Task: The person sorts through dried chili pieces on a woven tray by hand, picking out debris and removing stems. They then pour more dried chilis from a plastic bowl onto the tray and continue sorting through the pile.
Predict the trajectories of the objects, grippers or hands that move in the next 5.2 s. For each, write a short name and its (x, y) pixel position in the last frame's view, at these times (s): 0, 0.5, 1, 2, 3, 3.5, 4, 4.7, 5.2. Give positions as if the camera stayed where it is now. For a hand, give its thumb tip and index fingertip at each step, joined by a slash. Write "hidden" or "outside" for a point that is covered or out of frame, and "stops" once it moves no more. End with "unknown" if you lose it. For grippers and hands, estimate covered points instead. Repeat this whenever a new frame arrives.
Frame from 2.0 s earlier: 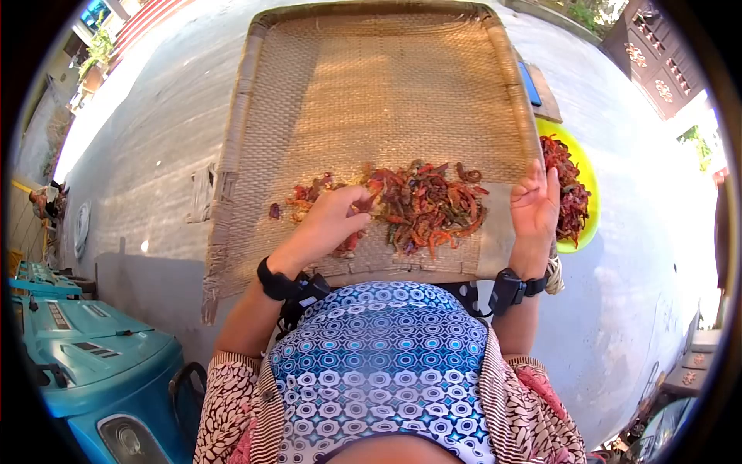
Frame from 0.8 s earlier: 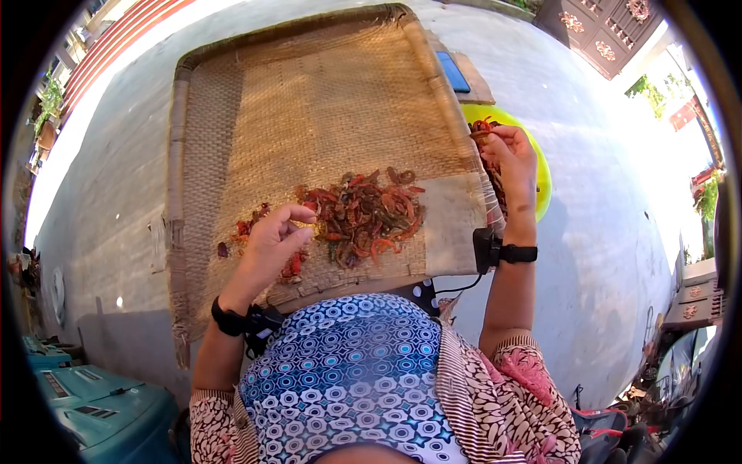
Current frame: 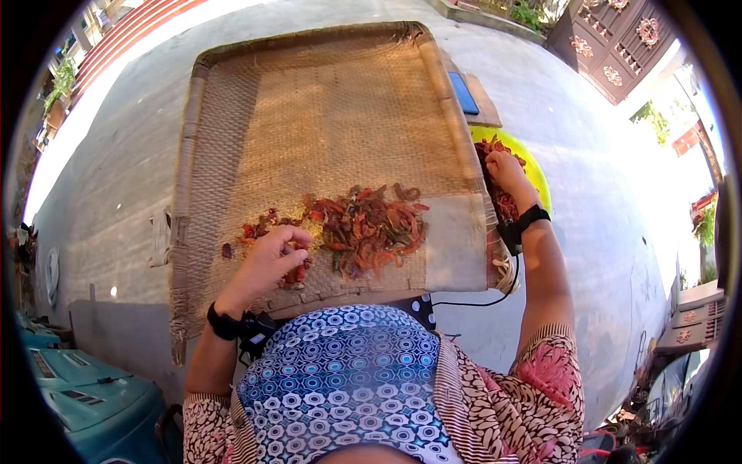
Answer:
thin brown dried chili: hidden hidden hidden hidden (291, 233) (313, 229) (322, 239) hidden hidden
left hand: (306, 254)/(310, 245) (241, 229)/(243, 218) (249, 245)/(250, 237) (229, 250)/(227, 242) (273, 242)/(276, 235) (309, 238)/(313, 237) (307, 233)/(312, 235) (302, 226)/(301, 225) (298, 226)/(300, 233)
right hand: (488, 163)/(488, 161) (492, 147)/(489, 146) (358, 247)/(349, 238) (475, 168)/(459, 159) (327, 230)/(321, 223) (324, 241)/(321, 231) (339, 247)/(339, 242) (417, 181)/(403, 179) (322, 248)/(327, 250)

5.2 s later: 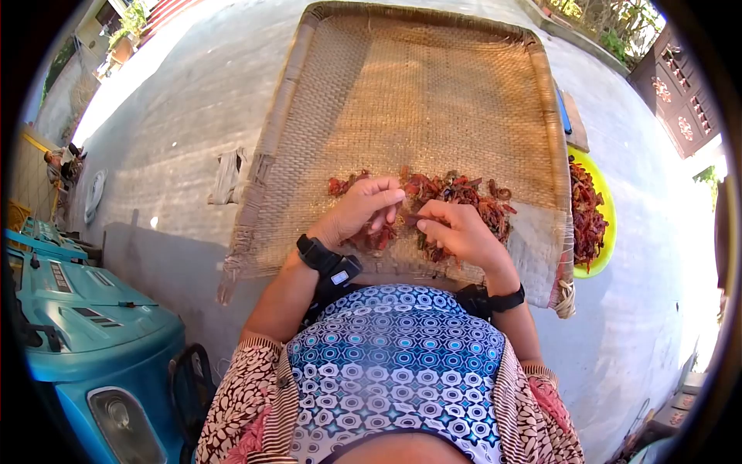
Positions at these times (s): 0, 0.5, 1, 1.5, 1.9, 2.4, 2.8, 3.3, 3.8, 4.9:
reddish-brown dried chili: hidden hidden hidden hidden (360, 234) (400, 219) (415, 217) hidden hidden hidden
left hand: (400, 195)/(398, 203) (335, 171)/(333, 167) (346, 178)/(344, 181) (395, 204)/(395, 205) (351, 243)/(355, 228) (383, 233)/(382, 219) (381, 229)/(384, 213) (377, 214)/(377, 208) (380, 209)/(377, 201) (356, 223)/(360, 207)
right hand: (421, 223)/(423, 226) (594, 189)/(582, 177) (541, 181)/(526, 171) (417, 220)/(418, 227) (589, 189)/(572, 177) (423, 226)/(420, 217) (449, 214)/(442, 212) (557, 191)/(544, 182) (456, 200)/(451, 203) (529, 186)/(515, 178)

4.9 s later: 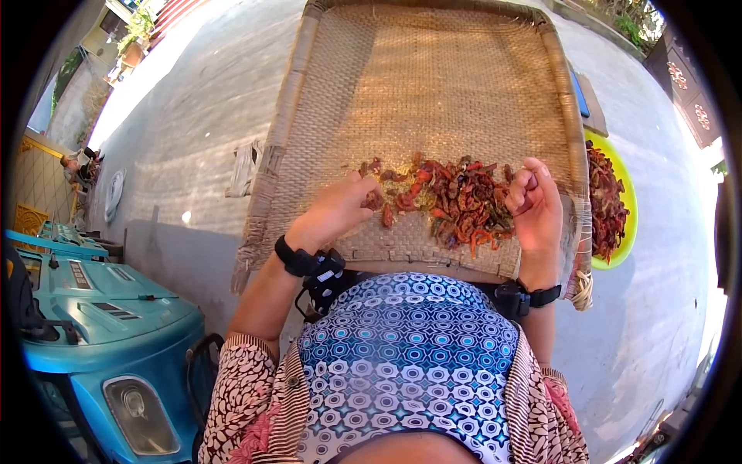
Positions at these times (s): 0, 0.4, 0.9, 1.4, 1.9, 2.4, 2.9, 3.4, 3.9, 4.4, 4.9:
orange-red dried chili: (374, 201) (421, 210) (538, 157) hidden hidden hidden hidden hidden hidden hidden hidden
small dark red dried chili: hidden hidden hidden hidden (395, 176) (520, 154) hidden hidden hidden hidden hidden
bright red dried chili: hidden hidden hidden hidden hidden hidden hidden hidden (427, 174) (448, 189) hidden
left hand: (368, 211)/(371, 195) (412, 222)/(407, 203) (404, 180)/(400, 170) (406, 175)/(401, 170) (399, 151)/(399, 151) (414, 173)/(413, 162) (415, 173)/(411, 167) (418, 171)/(418, 165) (419, 175)/(418, 170) (433, 191)/(430, 185) (418, 190)/(412, 187)
right hand: (544, 170)/(528, 161) (434, 221)/(436, 208) (554, 162)/(549, 163) (537, 167)/(525, 162) (460, 184)/(454, 183) (524, 161)/(514, 164) (518, 170)/(507, 163) (536, 160)/(523, 162) (522, 167)/(511, 163) (469, 183)/(464, 191) (546, 168)/(533, 161)

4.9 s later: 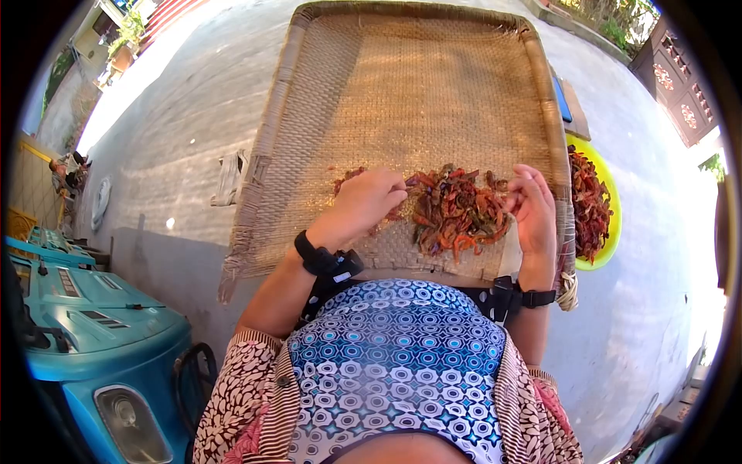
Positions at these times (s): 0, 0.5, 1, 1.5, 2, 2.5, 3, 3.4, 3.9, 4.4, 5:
olive-brown dried chili: hidden (422, 198) (491, 163) hidden hidden hidden hidden hidden hidden hidden hidden
left hand: (401, 197)/(396, 194) (411, 199)/(407, 201) (399, 191)/(394, 187) (397, 202)/(391, 199) (392, 214)/(399, 205) (403, 224)/(404, 211) (402, 212)/(403, 196) (371, 234)/(365, 225) (408, 244)/(406, 232) (396, 199)/(407, 190) (413, 205)/(412, 195)
right hand: (528, 174)/(515, 167) (435, 200)/(431, 203) (507, 170)/(494, 178) (533, 170)/(518, 162) (442, 195)/(436, 190) (433, 202)/(429, 198) (438, 201)/(438, 203) (574, 182)/(566, 174) (423, 240)/(423, 233) (588, 178)/(578, 168) (437, 205)/(439, 199)

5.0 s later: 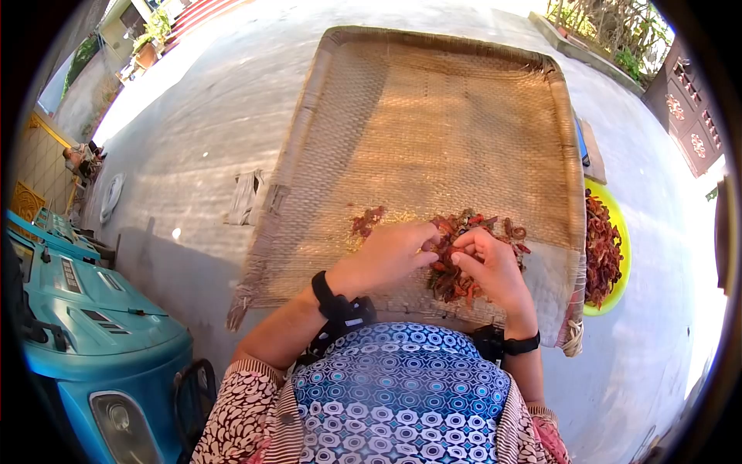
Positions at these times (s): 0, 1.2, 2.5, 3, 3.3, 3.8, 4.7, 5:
left hand: (432, 252)/(431, 241) (452, 269)/(459, 256) (471, 233)/(477, 233) (462, 239)/(467, 239) (460, 241)/(466, 242) (458, 243)/(466, 240) (446, 228)/(456, 234) (444, 226)/(456, 230)
right hand: (456, 254)/(458, 248) (546, 229)/(545, 232) (524, 239)/(531, 225) (526, 226)/(524, 220) (599, 214)/(601, 209) (517, 230)/(522, 226) (542, 218)/(544, 215) (501, 233)/(508, 222)

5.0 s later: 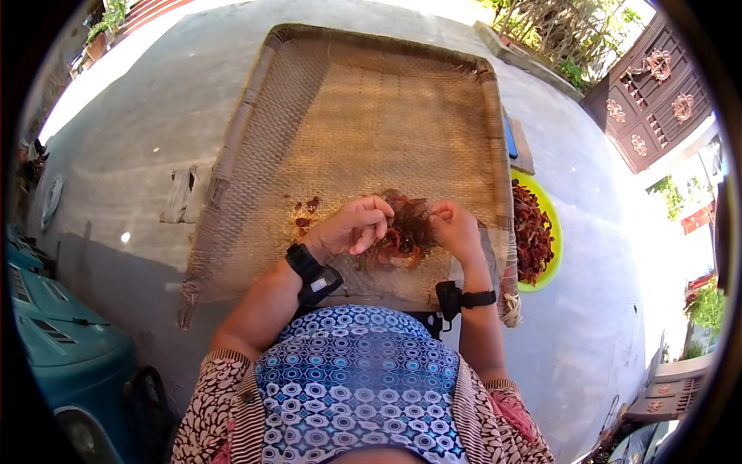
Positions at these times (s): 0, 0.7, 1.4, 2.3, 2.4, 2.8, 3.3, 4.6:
long red dried chili: (427, 216) (453, 207) hidden hidden hidden hidden hidden hidden
left hand: (378, 210)/(389, 214) (385, 221)/(394, 217) (384, 220)/(395, 217) (408, 233)/(414, 226) (407, 235)/(408, 230) (408, 230)/(411, 223) (407, 249)/(409, 233) (411, 229)/(407, 217)
right hand: (432, 218)/(438, 208) (471, 213)/(470, 215) (420, 249)/(429, 250) (457, 225)/(452, 224) (438, 236)/(436, 234) (425, 239)/(425, 242) (500, 212)/(484, 215) (431, 230)/(429, 231)

